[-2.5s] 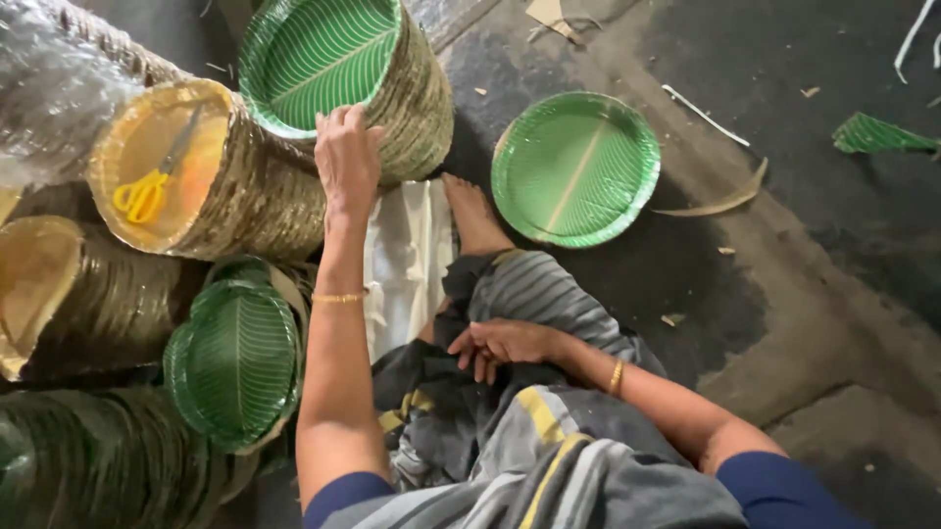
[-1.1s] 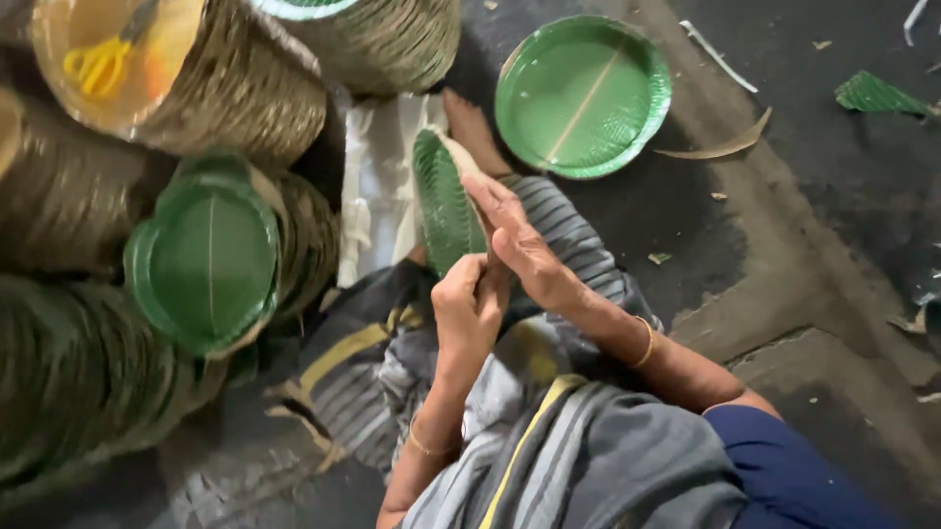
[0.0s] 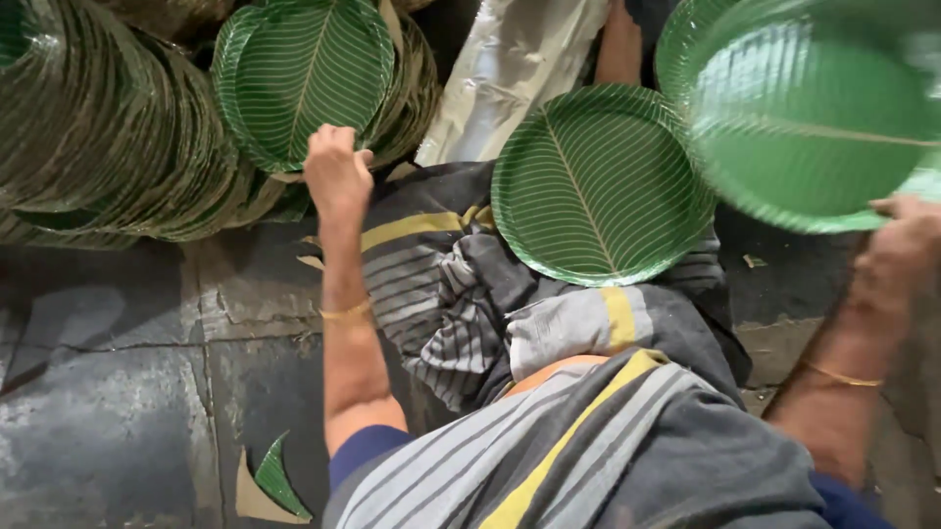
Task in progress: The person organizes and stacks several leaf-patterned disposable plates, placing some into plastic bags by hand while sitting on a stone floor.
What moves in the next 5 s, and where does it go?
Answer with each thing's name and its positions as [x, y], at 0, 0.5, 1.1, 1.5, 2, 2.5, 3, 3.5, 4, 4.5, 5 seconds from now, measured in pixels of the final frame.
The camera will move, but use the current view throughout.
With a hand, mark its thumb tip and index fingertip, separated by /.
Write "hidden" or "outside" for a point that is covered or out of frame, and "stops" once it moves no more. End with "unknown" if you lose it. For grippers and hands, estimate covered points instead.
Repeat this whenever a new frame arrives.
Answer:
stack of green leaf-patterned plates: [603, 185] [605, 184] [645, 192] [647, 197] [615, 183] [621, 182] [621, 183] [629, 182] [639, 185] [638, 196] [615, 190]
green leaf-patterned plate: [816, 118] [763, 94] stops
green leaf-patterned plate: [306, 79] [318, 59] [661, 181] [667, 192] [636, 178] [649, 178] [648, 180] [656, 179] [664, 183] [666, 193] [643, 187]
left hand: [368, 153]/[358, 140] [309, 89]/[304, 108] [629, 301]/[617, 289] [683, 257]/[655, 183] [677, 218]/[640, 153] [685, 225]/[650, 156] [688, 223]/[649, 157] [690, 231]/[658, 159] [696, 257]/[686, 180] [687, 261]/[681, 184] [690, 242]/[670, 177]
right hand: [816, 198]/[881, 118] [686, 238]/[680, 176] [793, 212]/[744, 194] [731, 234]/[789, 184] [708, 212]/[718, 205] [711, 201]/[736, 185] [695, 198]/[719, 195] [737, 181]/[750, 182] [751, 191]/[744, 195] [728, 223]/[727, 234] [708, 216]/[717, 216]

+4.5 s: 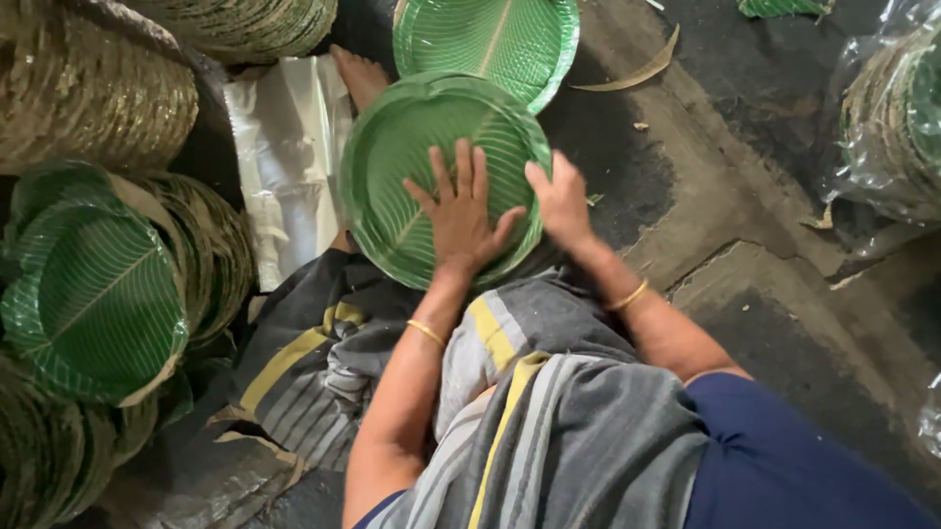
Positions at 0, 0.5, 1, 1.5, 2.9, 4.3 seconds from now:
stack of green leaf-patterned plates: [445, 182] [425, 188] [430, 182] [429, 184] [412, 206] [415, 205]
green leaf-patterned plate: [445, 182] [425, 188] [430, 182] [429, 184] [412, 206] [415, 205]
left hand: [522, 211]/[473, 150] [515, 192]/[463, 148] [521, 196]/[470, 148] [519, 200]/[472, 148] outside outside
right hand: [531, 160]/[538, 168] [514, 163]/[522, 158] [496, 131]/[507, 104] [491, 135]/[493, 109] [481, 210]/[468, 180] [485, 207]/[472, 178]

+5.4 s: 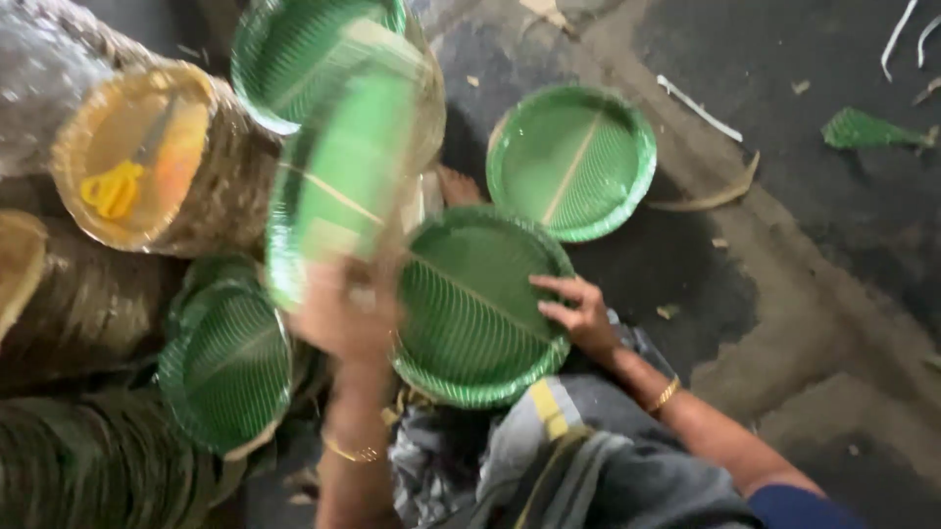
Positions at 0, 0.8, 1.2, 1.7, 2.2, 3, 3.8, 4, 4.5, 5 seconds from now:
stack of green leaf-patterned plates: [478, 306] [486, 294] [430, 308] [419, 304] [414, 312] [412, 315] [408, 320] [409, 321] [421, 313] [420, 309]
bunch of green leaf-patterned plates: [350, 176] [445, 317] [406, 342] [399, 346] [391, 359] [395, 359] [396, 367] [397, 368] [388, 387] [400, 374]
left hand: [376, 243]/[347, 244] [533, 399]/[512, 360] [448, 389]/[434, 373] [418, 406]/[414, 389] [422, 398]/[410, 388] [433, 398]/[431, 394] [437, 408]/[437, 404] [442, 405]/[442, 396] [385, 433]/[386, 423] [410, 430]/[409, 419]
right hand: [543, 308]/[533, 282] [520, 314]/[492, 288] [455, 366]/[430, 316] [447, 412]/[424, 316] [459, 442]/[428, 342] [453, 424]/[438, 351] [449, 420]/[441, 358] [451, 410]/[442, 359] [462, 395]/[452, 348] [466, 392]/[457, 350]

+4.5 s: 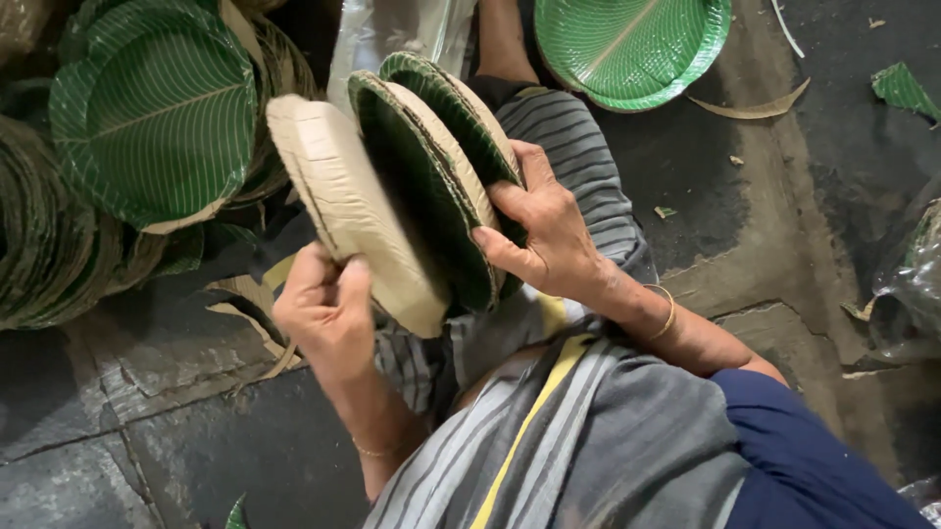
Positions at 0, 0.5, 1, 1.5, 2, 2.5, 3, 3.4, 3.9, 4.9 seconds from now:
stack of green leaf-patterned plates: [459, 129] [458, 125] [468, 119] [467, 121] [462, 122] [494, 131] [524, 145] [614, 165] [567, 148] [580, 134]
bunch of green leaf-patterned plates: [390, 203] [406, 194] [423, 170] [425, 171] [423, 172] [372, 209] [372, 162] [547, 124] [567, 148] hidden
left hand: [370, 253]/[375, 243] [396, 261]/[399, 249] [463, 239]/[438, 210] [476, 242]/[467, 215] [472, 240]/[466, 217] [323, 285]/[309, 256] [419, 241]/[391, 243] [469, 244]/[493, 224] [487, 147]/[480, 130] [502, 103]/[493, 100]
right hand: [475, 241]/[475, 187] [480, 239]/[480, 192] [479, 213]/[471, 177] [483, 230]/[477, 181] [488, 237]/[479, 191] [507, 214]/[497, 185] [586, 175]/[573, 107] [676, 145]/[667, 103] [638, 176]/[644, 138] [531, 172]/[557, 88]

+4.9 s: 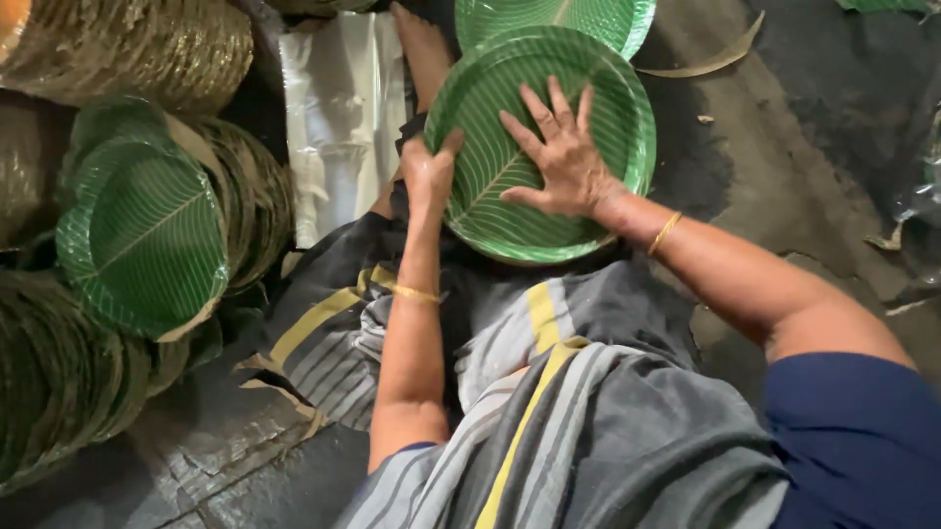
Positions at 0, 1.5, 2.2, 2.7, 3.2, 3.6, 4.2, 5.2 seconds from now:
stack of green leaf-patterned plates: [541, 144] [544, 167] [565, 184] [551, 168] [542, 160] [543, 159] [556, 156] [576, 172]
clear plastic bag: [344, 121] [344, 121] [344, 121] [344, 121] [353, 126] [362, 133] [351, 123] [396, 151]
left hand: [459, 134]/[453, 132] [492, 108]/[476, 115] [490, 148]/[486, 148] [386, 160]/[378, 158] [377, 159]/[371, 155] [354, 162]/[355, 164] [410, 141]/[391, 132] [506, 179]/[495, 132]
right hand: [501, 193]/[504, 109] [478, 230]/[462, 143] [487, 252]/[476, 175] [488, 226]/[490, 149] [486, 226]/[489, 149] [486, 227]/[488, 152] [490, 227]/[491, 150] [521, 191]/[504, 162]

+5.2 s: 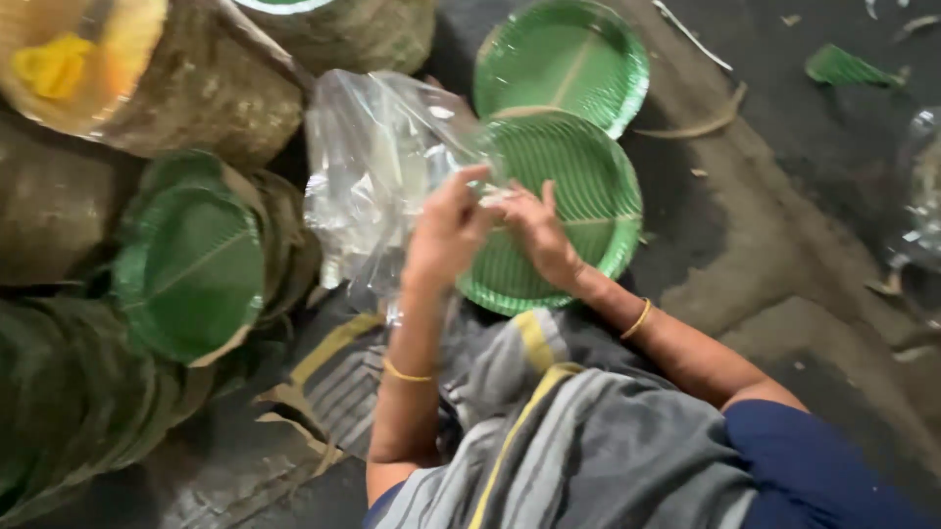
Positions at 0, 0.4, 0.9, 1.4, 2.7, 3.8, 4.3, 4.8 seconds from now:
clear plastic bag: [397, 184] [499, 212] [499, 206] [505, 197] [478, 193] [494, 67] [489, 108] [500, 112]
left hand: [491, 210]/[480, 171] [598, 306]/[589, 245] [600, 347]/[612, 296] [533, 243]/[530, 227] [378, 227]/[379, 207] [384, 119]/[366, 92] [446, 184]/[445, 164] [455, 188]/[446, 194]
right hand: [505, 222]/[490, 200] [586, 205]/[582, 201] [565, 221]/[566, 226] [556, 214]/[556, 218] [545, 163]/[528, 180] [597, 64]/[585, 22] [628, 125]/[615, 103] [626, 105]/[579, 77]

